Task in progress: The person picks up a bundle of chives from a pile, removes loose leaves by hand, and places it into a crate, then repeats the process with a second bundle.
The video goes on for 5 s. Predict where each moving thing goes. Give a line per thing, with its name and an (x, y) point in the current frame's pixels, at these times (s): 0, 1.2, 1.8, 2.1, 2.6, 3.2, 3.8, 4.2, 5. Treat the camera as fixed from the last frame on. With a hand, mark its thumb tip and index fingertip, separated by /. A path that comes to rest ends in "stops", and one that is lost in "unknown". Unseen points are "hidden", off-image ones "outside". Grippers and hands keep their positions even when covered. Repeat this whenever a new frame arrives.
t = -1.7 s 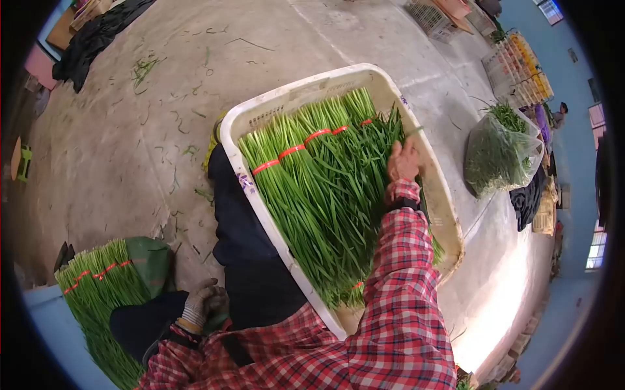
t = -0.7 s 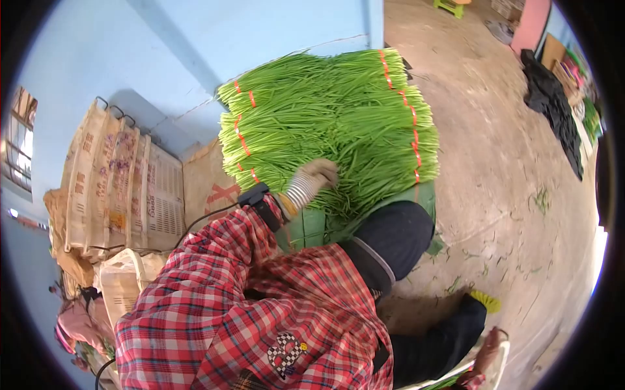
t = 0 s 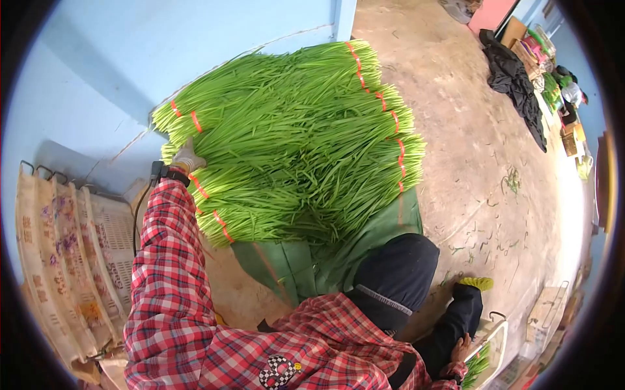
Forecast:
bundle of green chives with red band: (239, 146) (259, 197) (457, 282) (459, 328) (479, 314) (484, 326) (477, 307) (478, 300) (475, 297)
left hand: (206, 165)/(189, 137) (228, 201)/(230, 187) (404, 258)/(413, 242) (433, 308)/(455, 270) (449, 295)/(453, 274) (448, 308)/(451, 284) (439, 288)/(439, 272) (437, 287)/(438, 270) (433, 281)/(434, 267)
right hand: (461, 339)/(467, 334) (459, 346)/(464, 342) (440, 359)/(449, 355) (439, 380)/(446, 374) (422, 357)/(448, 346) (494, 350)/(502, 344) (509, 344)/(518, 335) (504, 347)/(502, 344) (531, 337)/(532, 332)

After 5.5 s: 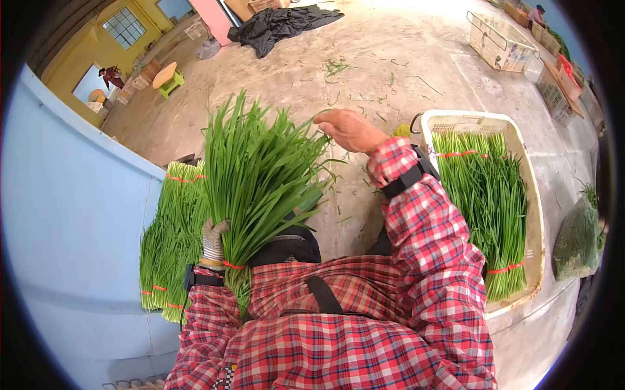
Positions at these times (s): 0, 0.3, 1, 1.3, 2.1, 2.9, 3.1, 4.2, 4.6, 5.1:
left hand: (224, 224)/(225, 216) (224, 224)/(226, 217) (222, 222)/(227, 214) (222, 223)/(226, 214) (229, 220)/(226, 214) (221, 220)/(228, 212) (221, 220)/(228, 213) (239, 218)/(227, 213) (230, 221)/(231, 216) (242, 227)/(224, 219)
right hand: (324, 123)/(318, 117) (320, 131)/(320, 134) (328, 158)/(324, 156) (330, 151)/(328, 150) (355, 161)/(349, 153) (295, 189)/(295, 179) (283, 188)/(289, 176) (279, 205)/(266, 179) (291, 244)/(282, 214) (289, 195)/(289, 182)

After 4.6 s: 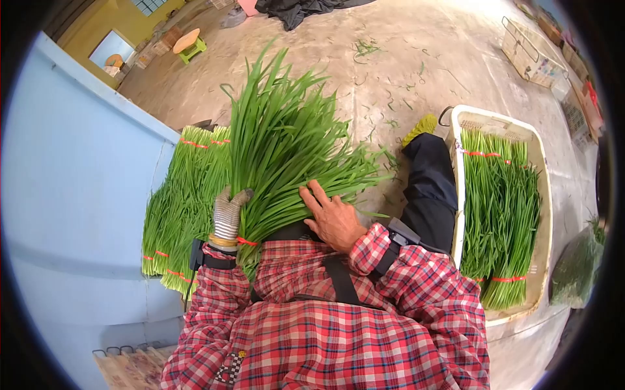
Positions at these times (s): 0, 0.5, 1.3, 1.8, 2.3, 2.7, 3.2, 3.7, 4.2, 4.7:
bundle of green chives with red band: (281, 171) (284, 167) (266, 155) (293, 177) (299, 173) (290, 173) (292, 177) (309, 182) (289, 174) (280, 181)
left hand: (247, 192)/(248, 186) (259, 200)/(239, 189) (234, 180)/(226, 178) (284, 216)/(281, 187) (277, 220)/(273, 195) (276, 227)/(274, 208) (275, 236)/(272, 221) (287, 163)/(280, 141) (270, 151)/(270, 141) (261, 237)/(249, 215)
right hand: (310, 223)/(305, 190) (318, 170)/(319, 156) (347, 146)/(346, 143) (332, 254)/(328, 251) (365, 245)/(360, 239) (336, 231)/(329, 214) (295, 210)/(288, 190) (291, 234)/(287, 203) (296, 238)/(283, 201) (314, 210)/(307, 180)

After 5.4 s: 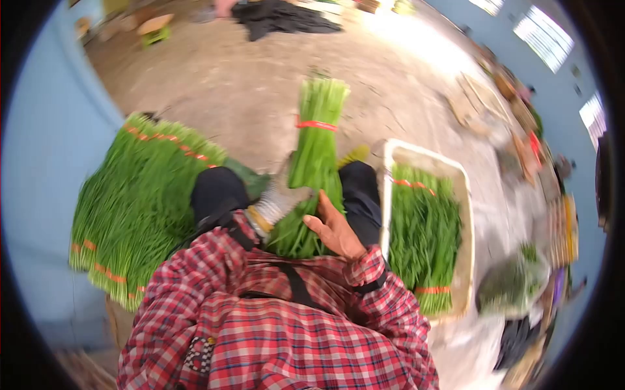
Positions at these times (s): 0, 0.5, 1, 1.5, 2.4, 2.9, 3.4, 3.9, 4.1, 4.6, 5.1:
bundle of green chives with red band: (314, 166) (373, 191) (447, 209) (436, 256) stops
left hand: (308, 191)/(291, 154) (384, 196)/(410, 179) (381, 194)/(407, 182) (319, 222)/(332, 210) (317, 229)/(323, 219) (312, 226)/(315, 219) (297, 229)/(303, 223) (292, 218)/(299, 212) (291, 209)/(298, 201) (188, 185)/(191, 179) (165, 280)/(160, 275)
right hand: (308, 216)/(317, 193) (409, 212)/(414, 173) (442, 258)/(467, 242) (419, 285)/(439, 271) (435, 210)/(434, 202) (446, 212)/(448, 208) (417, 231)/(428, 225) (484, 252)/(486, 246) (490, 291)/(488, 287) (432, 262)/(429, 260) (363, 199)/(360, 191)

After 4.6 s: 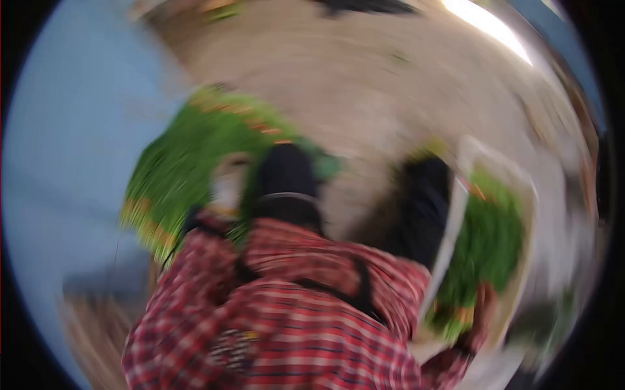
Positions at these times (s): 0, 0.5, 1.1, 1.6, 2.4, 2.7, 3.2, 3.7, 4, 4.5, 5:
bundle of green chives with red band: hidden (174, 219) (175, 206) (183, 216) (295, 150) (286, 161) (298, 147) (311, 148) (310, 148) (313, 150) (315, 158)
left hand: (246, 167)/(250, 162) (214, 250)/(211, 245) (180, 243)/(162, 231) (180, 240)/(180, 236) (226, 198)/(245, 183) (258, 194)/(250, 148) (262, 160)/(268, 152) (266, 158)/(270, 150) (268, 161)/(269, 154) (273, 161)/(271, 151) (288, 175)/(274, 152)
right hand: (479, 285)/(477, 282) (428, 201)/(426, 192) (426, 202)/(428, 190) (415, 206)/(417, 193) (305, 239)/(300, 221) (315, 241)/(310, 227) (307, 234)/(297, 212) (309, 215)/(302, 185) (308, 217)/(302, 189) (300, 218)/(305, 184) (327, 159)/(326, 146)

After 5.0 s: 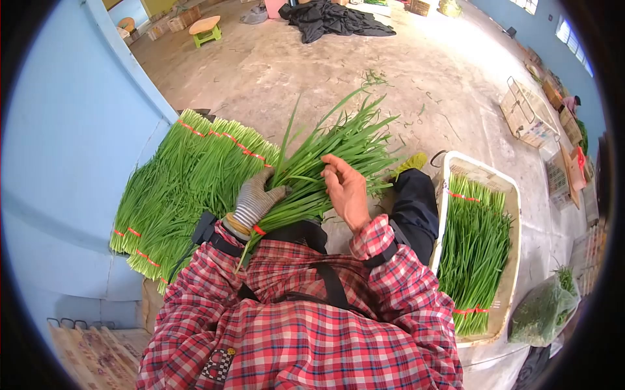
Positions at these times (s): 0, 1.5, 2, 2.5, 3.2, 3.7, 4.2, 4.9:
bundle of green chives with red band: (312, 175) (298, 183) (293, 189) (289, 190) (293, 183) (289, 183) (286, 176) (286, 176)
left hand: (290, 191)/(274, 170) (255, 180)/(260, 173) (270, 192)/(270, 186) (265, 205)/(264, 196) (267, 207)/(265, 188) (266, 195)/(256, 175) (264, 190)/(251, 174) (252, 188)/(252, 176)
right hand: (328, 174)/(326, 162) (394, 185)/(395, 176) (293, 168)/(285, 156) (286, 174)/(276, 164) (366, 152)/(359, 150) (336, 205)/(329, 199) (293, 206)/(295, 199) (293, 201)/(295, 204)

